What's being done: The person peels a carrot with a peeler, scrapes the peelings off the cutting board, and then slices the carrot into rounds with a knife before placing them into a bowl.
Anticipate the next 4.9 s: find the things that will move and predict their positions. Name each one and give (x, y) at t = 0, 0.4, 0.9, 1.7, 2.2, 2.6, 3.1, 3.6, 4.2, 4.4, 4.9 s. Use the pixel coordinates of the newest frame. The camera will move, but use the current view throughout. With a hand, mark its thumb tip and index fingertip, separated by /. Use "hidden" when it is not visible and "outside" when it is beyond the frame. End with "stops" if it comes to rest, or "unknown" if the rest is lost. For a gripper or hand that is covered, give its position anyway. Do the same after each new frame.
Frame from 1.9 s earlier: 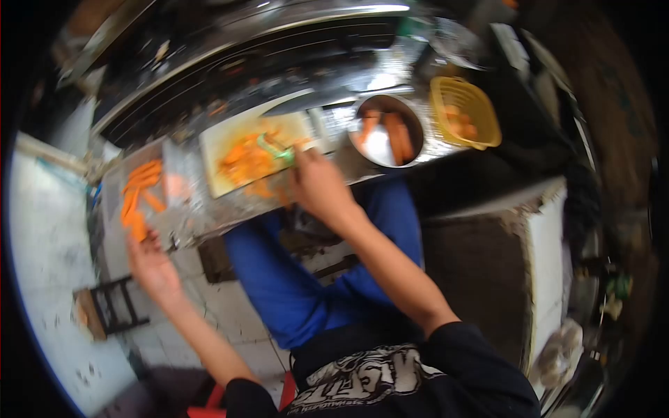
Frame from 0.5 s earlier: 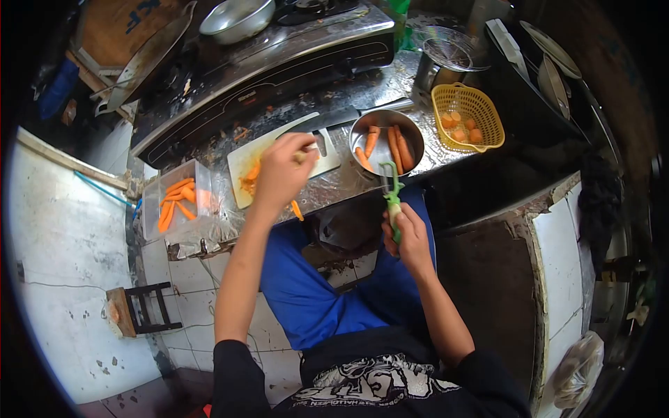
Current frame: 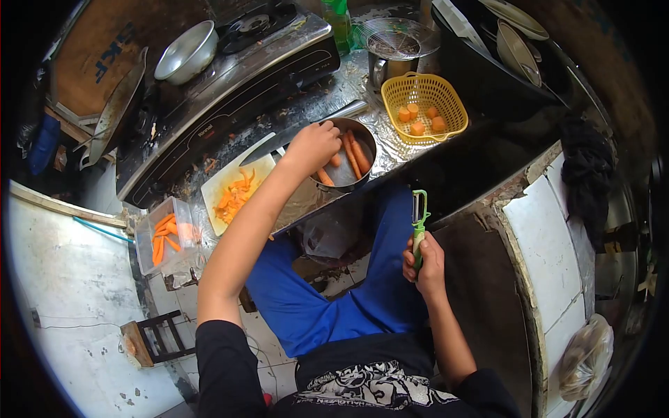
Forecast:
green vegetable peeler: (419, 228) (340, 228) (222, 232) (213, 231) (213, 216) (214, 217) (214, 207) (214, 234) (212, 219) (213, 215) (206, 228)
tapered carrot: (334, 155) (219, 185) (216, 230) (213, 235) (215, 229) (215, 231) (213, 232) (217, 233) (215, 233) (218, 237) (212, 235)
left hand: (326, 150)/(330, 147) (217, 198)/(221, 188) (205, 236)/(212, 231) (208, 237)/(211, 231) (210, 241)/(210, 234) (210, 242)/(208, 235) (206, 243)/(202, 235) (214, 241)/(208, 237) (215, 243)/(206, 236) (217, 251)/(208, 244) (210, 242)/(202, 235)
right hand: (422, 237)/(409, 246) (344, 245)/(337, 240) (237, 244)/(228, 227) (225, 242)/(225, 233) (224, 229)/(228, 219) (224, 230)/(228, 218) (224, 224)/(226, 211) (223, 242)/(224, 233) (222, 235)/(224, 221) (226, 234)/(226, 219) (216, 233)/(215, 223)

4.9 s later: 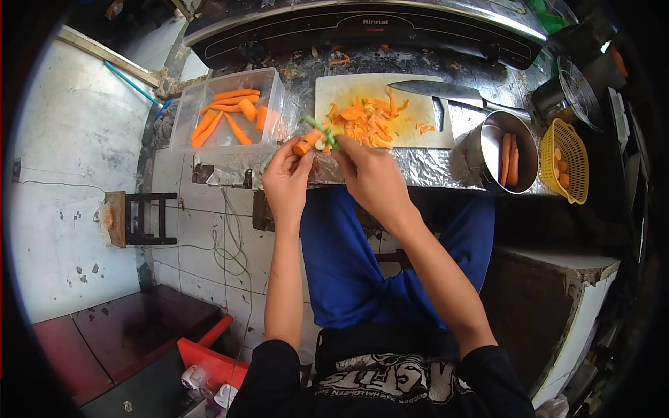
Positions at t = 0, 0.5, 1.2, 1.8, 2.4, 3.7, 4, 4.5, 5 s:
green vegetable peeler: (328, 137) (320, 144) (331, 125) (331, 141) (327, 138) (349, 116) (335, 129) (333, 137) (348, 117)
tapered carrot: (307, 143) (312, 143) (313, 148) (311, 140) (313, 148) (326, 152) (319, 139) (320, 146) (308, 146)
left hand: (307, 154)/(297, 138) (310, 157)/(301, 142) (310, 168)/(298, 151) (306, 152)/(297, 137) (312, 160)/(304, 148) (326, 167)/(314, 145) (319, 149)/(308, 134) (319, 155)/(311, 138) (305, 164)/(293, 149)
right hand: (341, 152)/(344, 138) (329, 161)/(335, 151) (336, 155)/(345, 132) (339, 154)/(344, 147) (334, 159)/(341, 155) (337, 132)/(347, 148) (342, 145)/(351, 144) (339, 151)/(349, 151) (342, 129)/(355, 133)

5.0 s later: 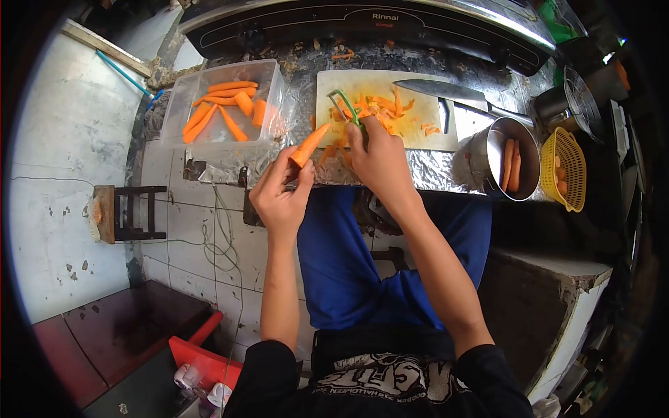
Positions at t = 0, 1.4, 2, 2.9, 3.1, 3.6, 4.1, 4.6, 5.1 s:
green vegetable peeler: (353, 116) (324, 141) (324, 126) (329, 135) (326, 131) (325, 137) (333, 118) (329, 139) (325, 141)
tapered carrot: (309, 145) (320, 132) (315, 140) (317, 142) (317, 141) (317, 135) (310, 144) (315, 140) (320, 135)
left hand: (306, 165)/(294, 148) (310, 151)/(308, 138) (314, 153)/(305, 136) (318, 150)/(309, 138) (317, 153)/(309, 138) (313, 153)/(304, 137) (308, 161)/(301, 144) (314, 150)/(307, 139) (314, 152)/(310, 140)
right hand: (347, 128)/(360, 133) (331, 150)/(345, 157) (330, 138)/(343, 145) (336, 144)/(346, 153) (332, 141)/(341, 150) (329, 148)/(342, 156) (336, 132)/(348, 139) (337, 150)/(348, 158) (329, 150)/(342, 158)

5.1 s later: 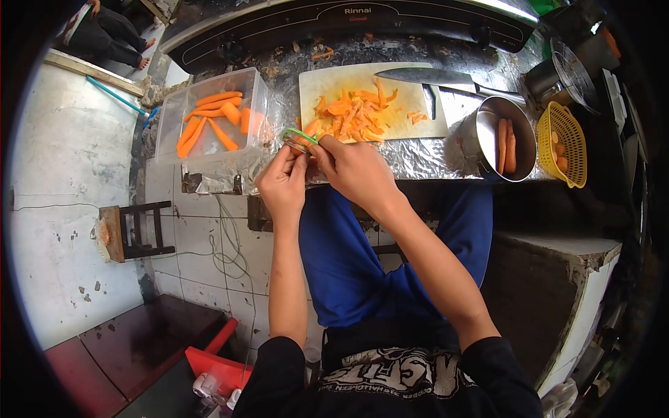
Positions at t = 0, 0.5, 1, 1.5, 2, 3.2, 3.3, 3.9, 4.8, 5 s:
green vegetable peeler: (309, 141) (309, 132) (318, 118) (310, 141) (311, 133) (326, 124) (328, 118) (354, 97) (339, 147) (340, 134)
tapered carrot: (305, 136) (302, 143) (289, 148) (298, 142) (300, 143) (298, 147) (299, 139) stops
left hand: (301, 154)/(297, 141) (299, 154)/(293, 142) (285, 161)/(279, 146) (297, 152)/(287, 137) (299, 155)/(292, 141) (292, 159)/(291, 143) (292, 153)/(291, 138) (283, 152)/(285, 135) (290, 142)/(309, 127) (284, 144)/(307, 133)
right hand: (314, 149)/(329, 156) (313, 140)/(325, 148) (321, 129)/(335, 132) (315, 152)/(327, 158) (313, 146)/(324, 153) (327, 136)/(339, 144) (328, 132)/(340, 140) (334, 108)/(343, 110) (319, 165)/(333, 162) (339, 149)/(348, 154)

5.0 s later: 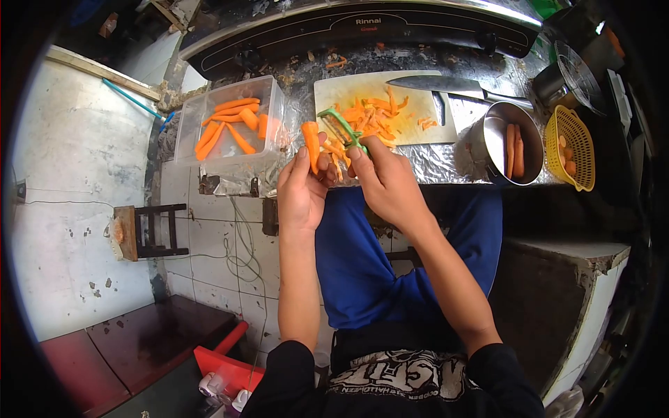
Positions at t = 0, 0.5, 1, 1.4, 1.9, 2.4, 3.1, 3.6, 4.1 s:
green vegetable peeler: (352, 139) (330, 157) (328, 146) (326, 133) (325, 136) (328, 130) (352, 125) (357, 127) (393, 114)
tapered carrot: (311, 144) (318, 147) (319, 146) (317, 152) (319, 149) (320, 151) stops
left hand: (300, 148)/(322, 138) (305, 154)/(317, 162) (302, 153)/(323, 157) (302, 156)/(321, 147) (317, 153)/(327, 147) (318, 159)/(315, 152) stops
right hand: (352, 153)/(360, 157) (340, 166)/(354, 169) (337, 156)/(356, 160) (334, 144)/(353, 147) (332, 145)/(349, 148) (332, 141)/(352, 150) (352, 135)/(366, 132) (364, 142)/(363, 118) (391, 123)/(402, 135)

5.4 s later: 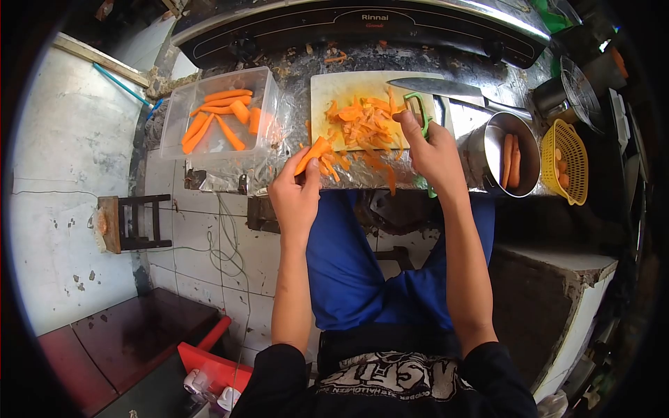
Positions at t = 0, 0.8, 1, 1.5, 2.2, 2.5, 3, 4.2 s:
green vegetable peeler: (424, 125) (327, 149) (334, 135) (350, 132) (335, 139) (329, 139) (323, 148) (317, 147)
left hand: (313, 160)/(308, 149) (315, 161)/(309, 152) (313, 161)/(308, 151) (310, 157)/(309, 152) (301, 152)/(312, 157) (303, 151)/(314, 160) (297, 150)/(310, 166) (289, 148)/(306, 164)
right hand: (397, 116)/(405, 127) (334, 163)/(348, 164) (339, 153)/(351, 156) (353, 147)/(358, 139) (344, 160)/(345, 142) (340, 163)/(342, 147) (337, 167)/(335, 148) (328, 165)/(330, 148)

